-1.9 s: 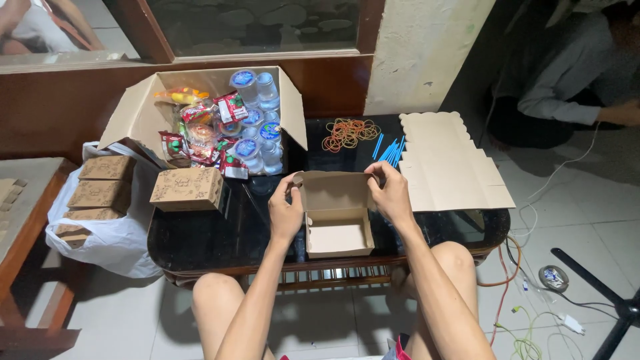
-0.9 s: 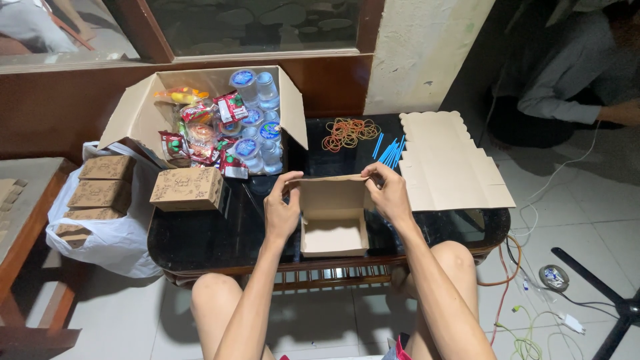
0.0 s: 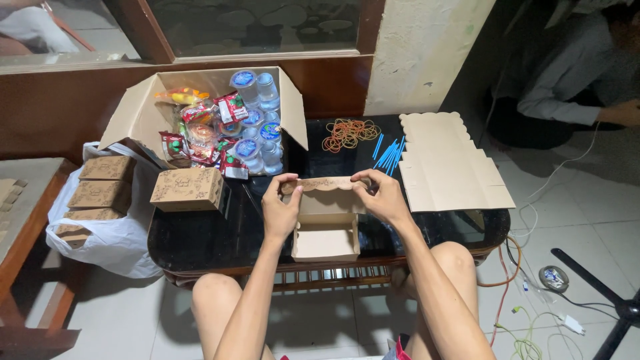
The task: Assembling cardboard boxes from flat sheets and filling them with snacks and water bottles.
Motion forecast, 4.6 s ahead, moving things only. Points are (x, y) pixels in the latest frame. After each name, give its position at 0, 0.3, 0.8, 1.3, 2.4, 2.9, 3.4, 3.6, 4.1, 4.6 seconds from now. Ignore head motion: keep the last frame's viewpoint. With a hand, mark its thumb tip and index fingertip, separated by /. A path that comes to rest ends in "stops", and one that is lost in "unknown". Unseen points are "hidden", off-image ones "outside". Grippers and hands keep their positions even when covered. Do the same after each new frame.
small brown cardboard box with scalloped lid: (326, 218) (327, 218) (329, 218) (328, 219) (294, 224) (331, 217) (342, 217) (351, 211) (353, 215) (358, 218)
left hand: (299, 189)/(297, 175) (300, 189)/(299, 177) (300, 190)/(300, 179) (297, 189)/(298, 178) (332, 198)/(333, 195) (305, 190)/(309, 187) (310, 196)/(311, 180) (320, 198)/(316, 181) (318, 191)/(317, 185) (331, 200)/(332, 187)
right hand: (356, 188)/(352, 180) (354, 189)/(354, 171) (361, 186)/(346, 176) (354, 187)/(350, 181) (336, 201)/(333, 197) (360, 186)/(358, 181) (356, 192)/(351, 169) (342, 191)/(333, 182) (337, 193)/(334, 185) (343, 188)/(344, 186)

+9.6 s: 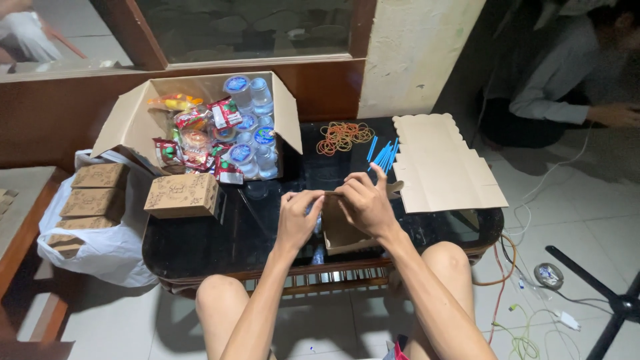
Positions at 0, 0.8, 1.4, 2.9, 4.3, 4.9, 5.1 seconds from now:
small brown cardboard box with scalloped lid: (353, 220) (329, 209) (326, 213) (307, 222) (322, 210) stops
left hand: (323, 199)/(327, 195) (294, 191)/(292, 193) (294, 194)/(301, 186) (324, 200)/(329, 192) (290, 186)/(280, 172) (289, 187)/(294, 175) (288, 186)/(287, 166)
right hand: (340, 196)/(337, 193) (355, 188)/(363, 189) (346, 188)/(360, 195) (335, 207)/(332, 204) (341, 187)/(348, 170) (343, 186)/(347, 173) (345, 185)/(346, 162)

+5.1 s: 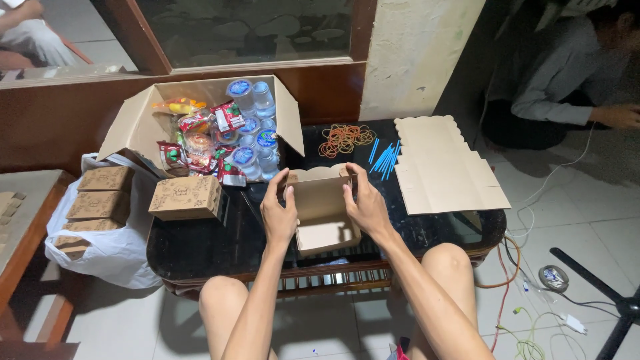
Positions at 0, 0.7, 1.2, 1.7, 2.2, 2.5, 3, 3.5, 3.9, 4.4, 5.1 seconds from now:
small brown cardboard box with scalloped lid: (323, 210) (324, 214) (325, 214) (325, 211) (328, 210) (313, 202) (300, 215) (297, 214) stops
left hand: (288, 189)/(287, 169) (292, 200)/(291, 185) (299, 191)/(295, 178) (295, 196)/(297, 179) (301, 193)/(292, 189) (324, 198)/(321, 199) (337, 199)/(325, 202) (337, 202)/(331, 200) (330, 197)/(328, 197) stops
right hand: (345, 187)/(346, 165) (342, 193)/(343, 176) (354, 189)/(344, 174) (352, 189)/(350, 180) (357, 189)/(359, 174) (341, 193)/(347, 178) (327, 207)/(334, 189) (330, 208)/(332, 190) (327, 203)/(328, 187) (332, 198)/(329, 198) (331, 199)/(330, 199)

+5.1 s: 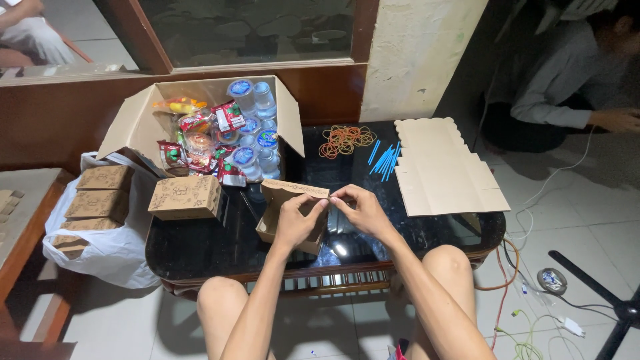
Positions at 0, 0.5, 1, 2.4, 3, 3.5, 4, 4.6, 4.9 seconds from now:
small brown cardboard box with scalloped lid: (293, 216) (292, 215) (293, 213) (291, 217) (306, 222) (344, 213) (352, 208) stops
left hand: (331, 201)/(327, 202) (326, 203)/(326, 199) (323, 204)/(326, 200) (322, 201)/(323, 197) (321, 199)/(323, 196) (314, 198)/(309, 194) (328, 203)/(322, 190) (328, 205)/(324, 196) (319, 198)/(322, 195)
right hand: (332, 200)/(331, 200) (332, 205)/(328, 200) (328, 207)/(327, 203) (324, 213)/(330, 200) (337, 199)/(344, 205) (372, 182)/(377, 187) (338, 192)/(338, 193) (324, 199)/(325, 199) (326, 196)/(326, 195)

